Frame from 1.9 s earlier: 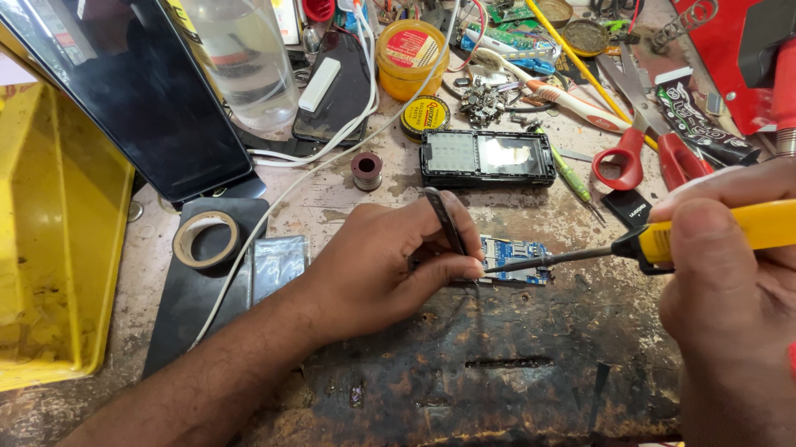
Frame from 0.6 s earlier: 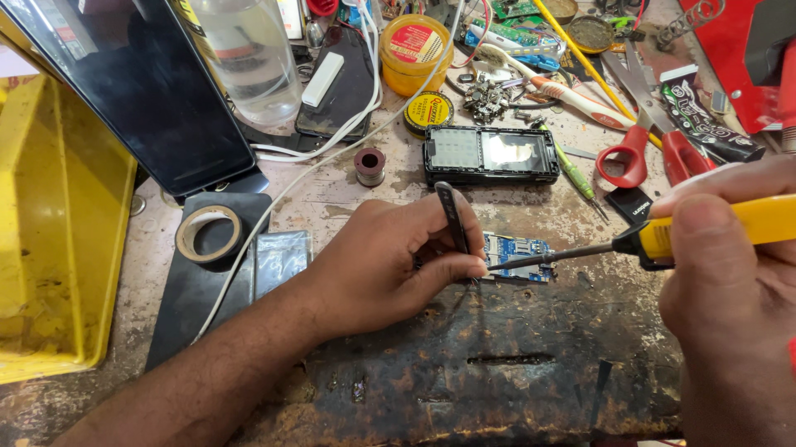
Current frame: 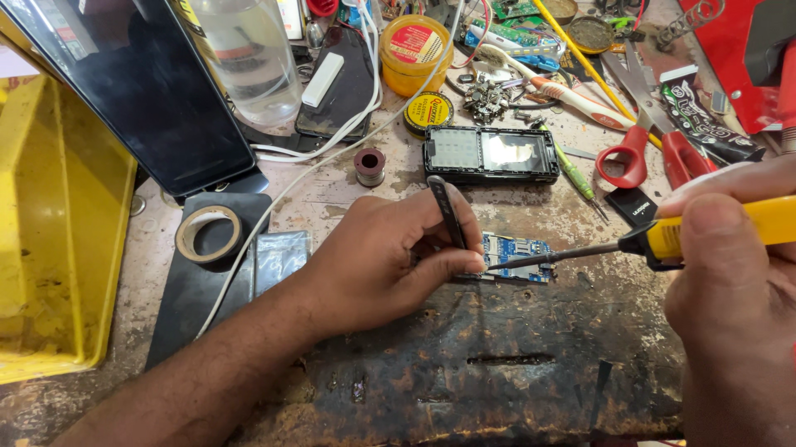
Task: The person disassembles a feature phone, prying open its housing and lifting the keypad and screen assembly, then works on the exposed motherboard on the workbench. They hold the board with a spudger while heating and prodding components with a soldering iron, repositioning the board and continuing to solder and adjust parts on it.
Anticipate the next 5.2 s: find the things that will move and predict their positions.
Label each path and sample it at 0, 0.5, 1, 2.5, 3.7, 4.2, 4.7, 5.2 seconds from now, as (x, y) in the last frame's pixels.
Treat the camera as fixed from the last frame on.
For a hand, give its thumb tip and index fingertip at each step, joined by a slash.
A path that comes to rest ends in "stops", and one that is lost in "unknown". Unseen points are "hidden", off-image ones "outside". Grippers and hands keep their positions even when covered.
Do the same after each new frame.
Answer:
yellow soldering iron: (665, 240) (667, 239) (661, 240) outside (761, 8) stops
black tweezers: (453, 225) (451, 221) (443, 211) (426, 155) (684, 269) (684, 266) (685, 269) (559, 225)
left hand: (478, 267)/(466, 243) (476, 262)/(465, 239) (472, 250)/(460, 226) (418, 180)/(409, 174) unknown
right hand: (710, 216)/(689, 233) (714, 214)/(689, 233) (711, 212)/(688, 233) outside (717, 265)/(693, 265) (724, 265)/(690, 262) (680, 268)/(689, 258) (560, 240)/(579, 233)

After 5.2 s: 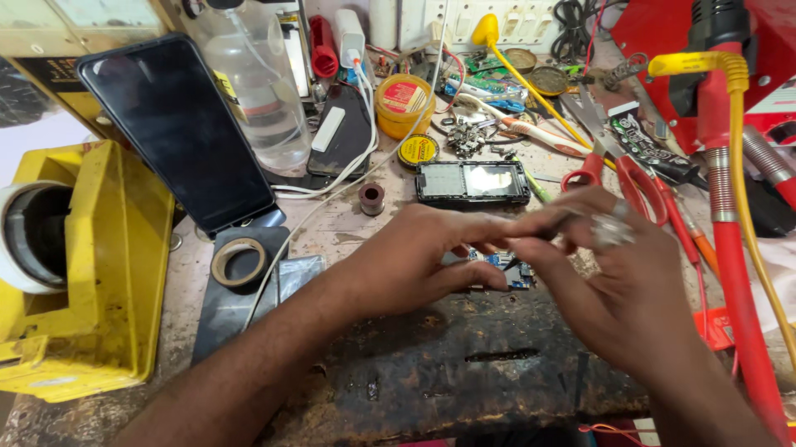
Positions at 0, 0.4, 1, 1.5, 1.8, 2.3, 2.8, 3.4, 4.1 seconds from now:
yellow soldering iron: (662, 65) (662, 65) (664, 67) (691, 98) (577, 242) (548, 236) (557, 230) (547, 219) (548, 220)
black tweezers: (529, 236) (479, 206) (431, 221) (435, 211) (426, 205) (438, 221) (431, 212) (431, 211) (423, 206)
left hand: (495, 277)/(517, 229) (485, 250)/(489, 219) (454, 239)/(460, 212) (460, 245)/(457, 226) (453, 232)/(447, 220) (464, 255)/(458, 241) (462, 251)/(451, 240) (458, 248)/(451, 234) (451, 240)/(444, 229)
right hand: (530, 247)/(544, 241) (540, 193)/(530, 175) (628, 84)/(669, 78) (676, 131)/(698, 101) (537, 289)/(547, 252) (520, 294)/(522, 258) (522, 294)/(529, 255) (519, 281)/(517, 239) (519, 282)/(515, 241)

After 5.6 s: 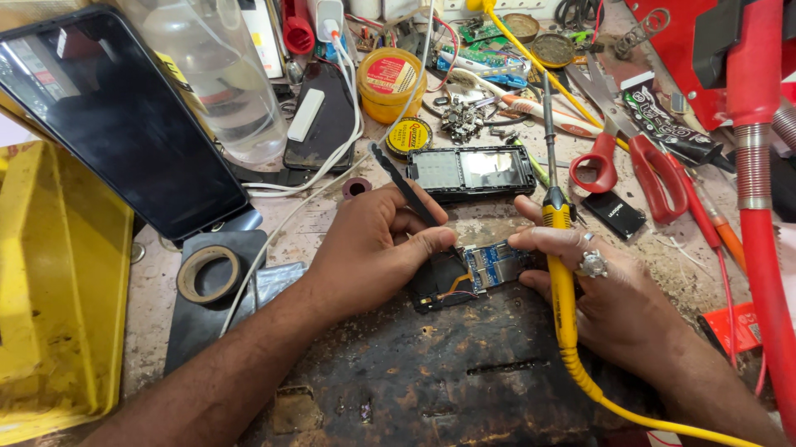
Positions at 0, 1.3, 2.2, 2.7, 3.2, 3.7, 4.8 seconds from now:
yellow soldering iron: (557, 223) (721, 250) (658, 288) (644, 290) (639, 294) (640, 296) (645, 301)
right hand: (525, 282)/(520, 241) (751, 246)/(719, 251) (691, 292)/(681, 290) (666, 291)/(673, 284) (658, 291)/(670, 288) (661, 296)/(672, 287) (668, 304)/(677, 296)

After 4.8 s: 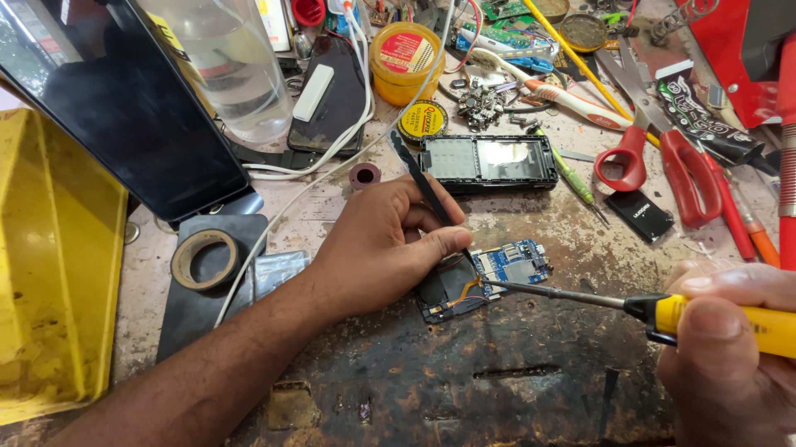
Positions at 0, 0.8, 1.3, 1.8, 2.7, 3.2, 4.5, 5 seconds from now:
yellow soldering iron: (672, 313) (674, 318) (675, 315) (670, 313) (696, 310) (676, 309) (728, 261) (559, 230)
black tweezers: (435, 204) (433, 201) (433, 202) (434, 204) (437, 206) (439, 208) (422, 187) (468, 227)
right hand: (701, 319)/(707, 309) (714, 323)/(708, 317) (708, 319)/(711, 309) (703, 316)/(709, 306) (740, 318)/(717, 309) (707, 313)/(709, 303) (737, 291)/(744, 266) (515, 312)/(527, 248)

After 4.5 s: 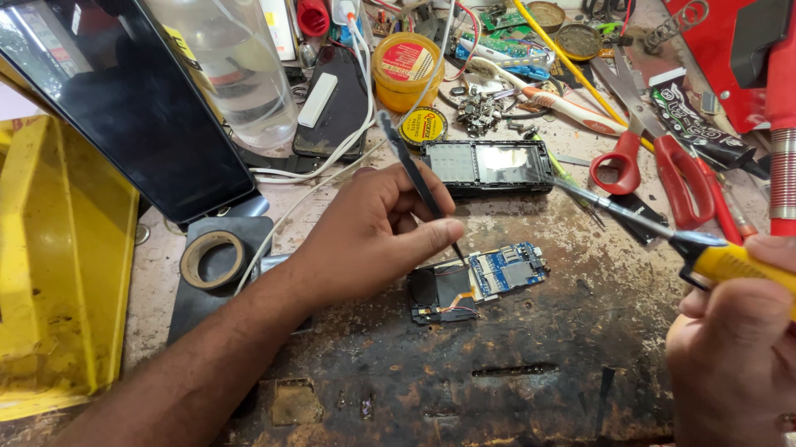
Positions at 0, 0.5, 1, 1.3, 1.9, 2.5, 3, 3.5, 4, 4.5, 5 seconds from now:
yellow soldering iron: (719, 261) (555, 231) (570, 226) (571, 226) (582, 222) (576, 223) (599, 251) (615, 234) (764, 312) (725, 296) (699, 286)
black tweezers: (423, 190) (467, 229) (459, 283) (440, 245) (441, 225) (449, 203) (454, 216) (465, 225) (425, 147) (457, 211) (458, 223)
blue phone motherboard with screen: (479, 279) (479, 278) (484, 279) (481, 282) (489, 285) (480, 294) (485, 291) (480, 299) stops
black speaker module with orange flex cable: (440, 293) (448, 299) (442, 295) (418, 269) hidden hidden hidden hidden (396, 297) (396, 297) hidden
left hand: (454, 232)/(443, 220) (454, 278)/(416, 242) (436, 340)/(448, 253) (424, 304)/(434, 224) (449, 248)/(421, 230) (447, 225)/(437, 239) (458, 238)/(439, 244) (469, 247)/(455, 255) (433, 186)/(456, 199) (471, 250)/(475, 236) (471, 264)/(474, 250)
right hand: (727, 290)/(735, 266) (513, 311)/(524, 249) (520, 307)/(540, 240) (521, 307)/(540, 238) (522, 316)/(538, 239) (537, 289)/(535, 244) (500, 320)/(573, 245) (549, 292)/(599, 229) outside/(759, 303) (764, 271)/(722, 281) (748, 274)/(714, 289)

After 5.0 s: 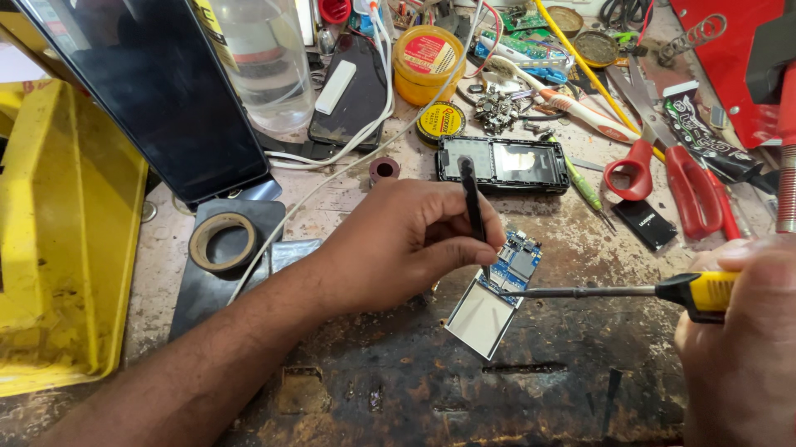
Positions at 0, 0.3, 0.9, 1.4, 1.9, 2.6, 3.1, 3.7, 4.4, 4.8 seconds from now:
yellow soldering iron: (709, 293) (701, 288) (694, 282) (697, 285) (708, 292) (708, 296) (702, 293) (704, 298) (688, 290) (686, 290)
right hand: (761, 282)/(723, 296) (754, 288)/(721, 296) (757, 285)/(713, 290) (764, 285)/(714, 290) (755, 287)/(713, 296) (757, 287)/(717, 297) (760, 281)/(720, 288) (754, 277)/(719, 282) (748, 274)/(716, 278) (744, 273)/(715, 274)

